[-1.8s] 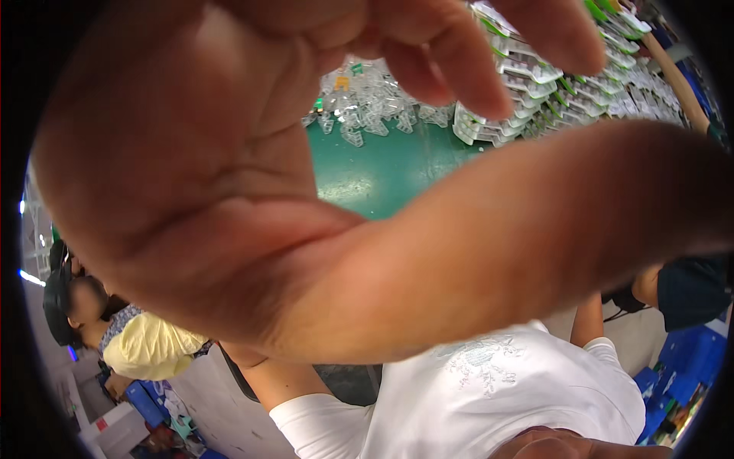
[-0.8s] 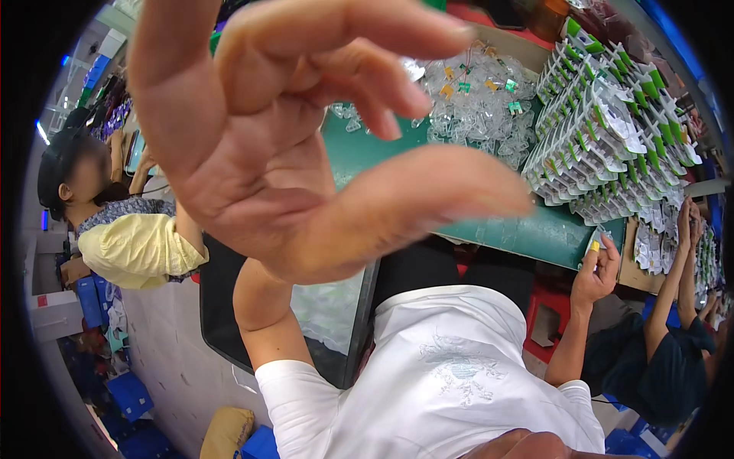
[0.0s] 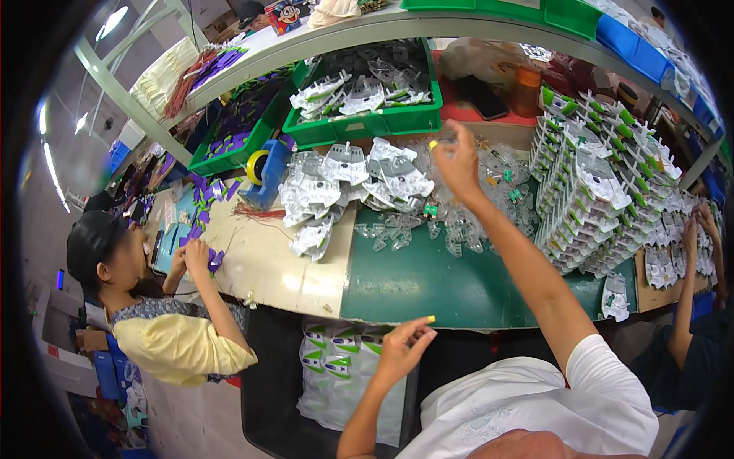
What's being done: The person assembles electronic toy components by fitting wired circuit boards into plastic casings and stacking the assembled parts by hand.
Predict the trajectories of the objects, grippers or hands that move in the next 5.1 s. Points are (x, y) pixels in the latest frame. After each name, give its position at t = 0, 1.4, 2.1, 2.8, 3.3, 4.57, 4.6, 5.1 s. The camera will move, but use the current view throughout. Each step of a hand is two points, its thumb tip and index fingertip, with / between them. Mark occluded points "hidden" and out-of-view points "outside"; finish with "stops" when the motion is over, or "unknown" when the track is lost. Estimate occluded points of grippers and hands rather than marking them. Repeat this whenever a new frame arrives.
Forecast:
white plastic toy casing: hidden hidden hidden hidden (395, 167) (475, 311) stops
white plastic toy casing: hidden hidden hidden hidden (408, 178) (422, 252) stops
green circuit board with wires: (447, 155) (482, 275) (500, 290) (482, 244) (485, 194) hidden hidden (522, 285)
left hand: (431, 335)/(430, 319) (471, 275)/(470, 266) (494, 291)/(490, 280) (437, 239)/(433, 220) (394, 200)/(406, 197) (458, 337)/(470, 325) (458, 337)/(470, 325) (458, 279)/(465, 270)
right hand: (437, 145)/(450, 120) (489, 279)/(483, 265) (505, 291)/(506, 285) (484, 230)/(483, 222) (485, 175)/(480, 168) (486, 307)/(484, 298) (485, 307)/(483, 297) (490, 314)/(482, 306)

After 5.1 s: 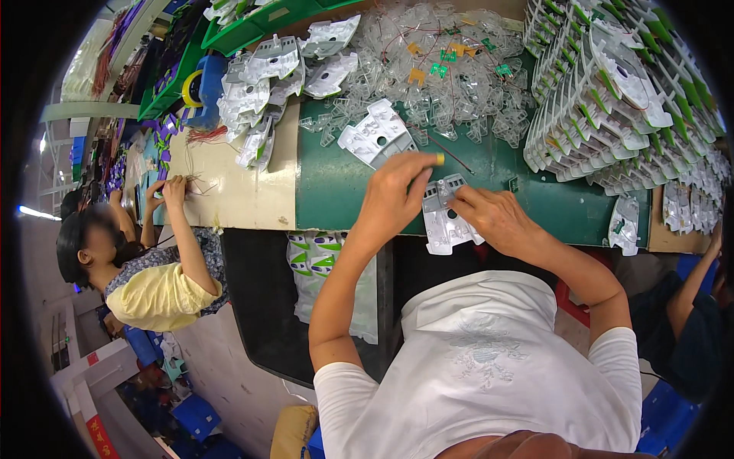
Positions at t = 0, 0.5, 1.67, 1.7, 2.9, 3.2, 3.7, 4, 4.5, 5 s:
white plastic toy casing: (450, 215) (459, 217) (465, 223) (465, 223) (474, 223) (471, 223) (530, 230) (626, 231) (632, 224) (632, 224)
white plastic toy casing: (377, 135) (377, 135) (377, 135) (377, 135) (377, 135) (377, 135) (377, 135) (377, 135) (377, 135) (370, 152)
green circuit board with wires: (513, 184) (522, 197) hidden hidden (460, 232) (464, 236) (526, 245) (622, 238) (629, 230) (629, 230)
small clear plastic insert: hidden (427, 112) (455, 198) (455, 197) hidden hidden hidden hidden hidden hidden
left hand: (426, 173)/(434, 161) (430, 120)/(421, 99) (446, 220)/(454, 208) (446, 219)/(454, 207) (449, 226)/(474, 186) (447, 220)/(466, 186) (446, 212)/(452, 188) (463, 217)/(473, 205) (380, 197)/(388, 179) (357, 175)/(362, 164)
right hand: (472, 216)/(461, 206) (483, 222)/(465, 206) (479, 214)/(475, 205) (478, 212)/(476, 204) (488, 251)/(479, 239) (513, 233)/(509, 219) (559, 251)/(566, 247) (634, 264)/(639, 262) (630, 250)/(644, 241) (459, 158)/(458, 151)

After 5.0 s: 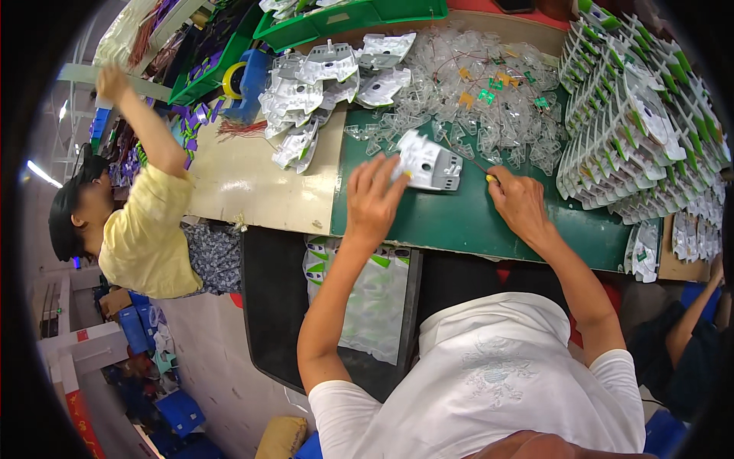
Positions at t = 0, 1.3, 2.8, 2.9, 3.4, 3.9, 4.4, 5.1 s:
white plastic toy casing: (427, 163) (484, 213) (477, 216) (474, 217) (475, 221) (488, 241) stops
orange circuit board with wires: (479, 168) (532, 241) (504, 217) (539, 202) hidden hidden hidden hidden
small clear plastic insert: hidden hidden hidden hidden (462, 148) (452, 174) (452, 169) (480, 219)
left hand: (398, 187)/(404, 176) (514, 243)/(517, 227) (482, 253)/(476, 233) (486, 254)/(479, 232) (464, 155)/(452, 146) (439, 173)/(445, 165) (452, 187)/(448, 176) (475, 242)/(480, 228)
right hand: (494, 181)/(493, 174) (537, 244)/(529, 231) (495, 219)/(499, 214) (487, 218)/(493, 214) (497, 225)/(485, 213) (508, 244)/(494, 230) (509, 243)/(494, 231) (504, 232)/(503, 227)

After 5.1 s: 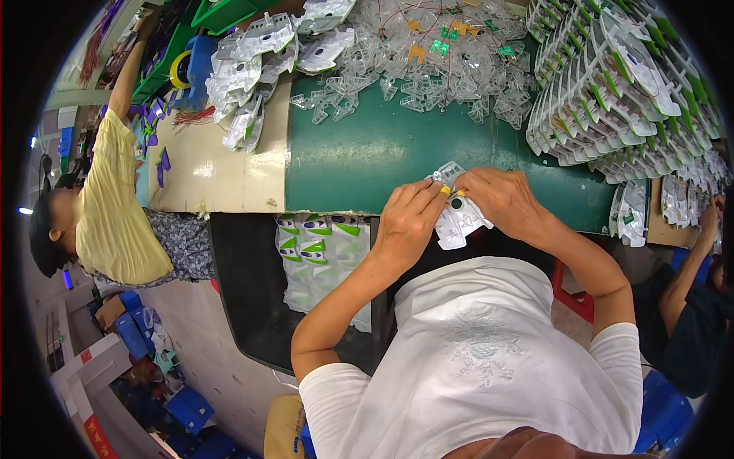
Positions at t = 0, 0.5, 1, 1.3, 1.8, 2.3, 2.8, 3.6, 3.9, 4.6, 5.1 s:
white plastic toy casing: (456, 205) (457, 206) (458, 207) (463, 206) (464, 204) (630, 221) (638, 215) stops
orange circuit board with wires: hidden hidden (485, 239) (458, 230) (455, 225) (613, 234) (623, 216) hidden hidden hidden hidden
green circuit board with wires: hidden hidden hidden hidden hidden hidden hidden (425, 43) (427, 45) (352, 144) (359, 159)
left hand: (439, 206)/(443, 191) (443, 205)/(448, 174) (434, 213)/(465, 179) (438, 209)/(462, 178) (442, 204)/(461, 176) (449, 197)/(454, 178) (452, 197)/(456, 179) (467, 193)/(470, 184) (469, 199)/(474, 190) (328, 170)/(318, 141) (347, 166)/(339, 154)
right hand: (470, 194)/(469, 189) (477, 220)/(480, 198) (494, 224)/(478, 213) (479, 242)/(467, 235) (497, 218)/(497, 204) (636, 252)/(641, 249) (646, 243)/(654, 235) outside outside (371, 151)/(363, 148) (373, 164)/(359, 153)

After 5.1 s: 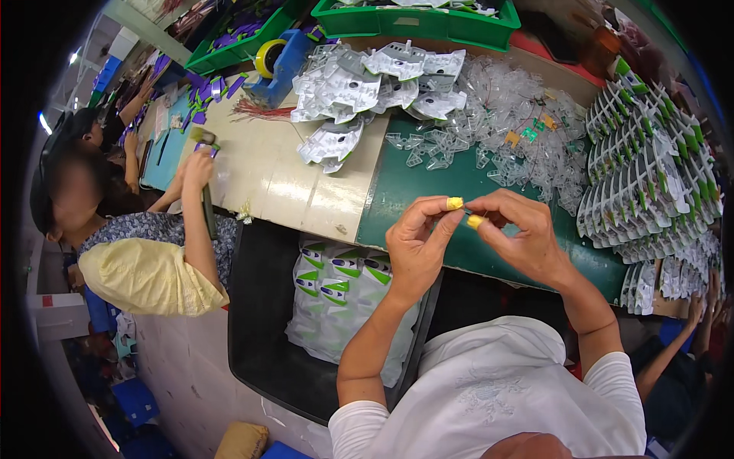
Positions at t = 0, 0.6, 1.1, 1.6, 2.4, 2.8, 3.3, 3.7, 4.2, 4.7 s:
white plastic toy casing: (396, 61) (396, 61) (381, 63) (417, 99) (478, 246) (483, 255) (487, 260) (487, 261) (498, 259) (496, 265)
green circuit board with wires: (473, 213) (484, 230) (520, 241) (532, 251) (536, 233) (541, 241) (544, 258) (541, 254) (529, 277) (514, 301)
small clear plastic insert: hidden hidden hidden hidden hidden (443, 160) (441, 208) (445, 214) (500, 235) (494, 241)
left hand: (459, 216)/(455, 203) (481, 239)/(481, 219) (406, 71)/(405, 53) (438, 140)/(447, 127) (474, 278)/(478, 255) (441, 175)/(441, 160) (431, 212)/(442, 202) (444, 236)/(446, 217) (481, 255)/(492, 242) (486, 264)/(493, 248)
right hand: (483, 221)/(475, 208) (494, 236)/(487, 225) (524, 245)/(525, 240) (539, 253)/(540, 250) (494, 259)/(495, 250) (504, 259)/(497, 251) (506, 267)/(504, 260) (508, 265)/(503, 260) (514, 260)/(506, 252) (512, 256)/(514, 251)

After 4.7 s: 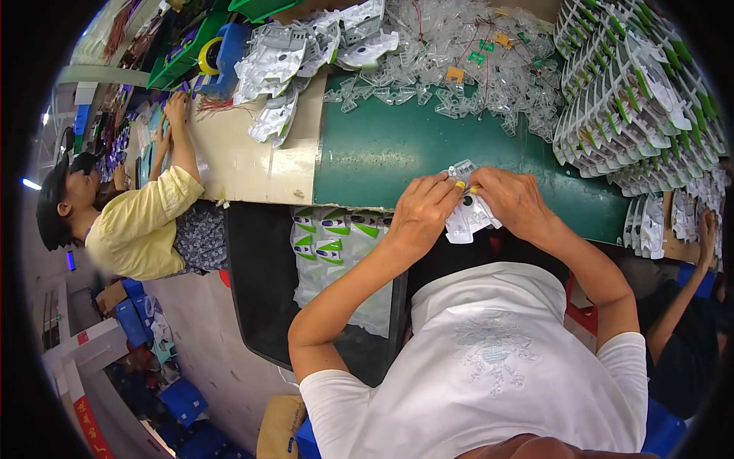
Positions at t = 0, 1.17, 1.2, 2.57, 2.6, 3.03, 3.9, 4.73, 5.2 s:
white plastic toy casing: (468, 203) (471, 198) (470, 198) (642, 216) (642, 216) (651, 194) hidden hidden hidden
green circuit board with wires: (494, 242) (469, 217) (469, 216) (630, 223) (630, 223) hidden hidden hidden hidden
green circuit board with wires: hidden hidden hidden hidden hidden hidden hidden (477, 65) (521, 171)
left hand: (452, 203)/(457, 186) (454, 196)/(469, 163) (453, 195)/(468, 163) (492, 236)/(503, 229) (491, 236)/(502, 229) (488, 240)/(497, 234) (501, 269)/(510, 261) (501, 270)/(508, 261) (479, 176)/(473, 138)
right hand: (481, 192)/(481, 186) (490, 227)/(478, 215) (491, 228)/(479, 215) (646, 260)/(646, 249) (641, 259)/(638, 247) (640, 224)/(635, 216) (541, 199)/(536, 185) (498, 93)/(491, 72) (533, 178)/(528, 162)

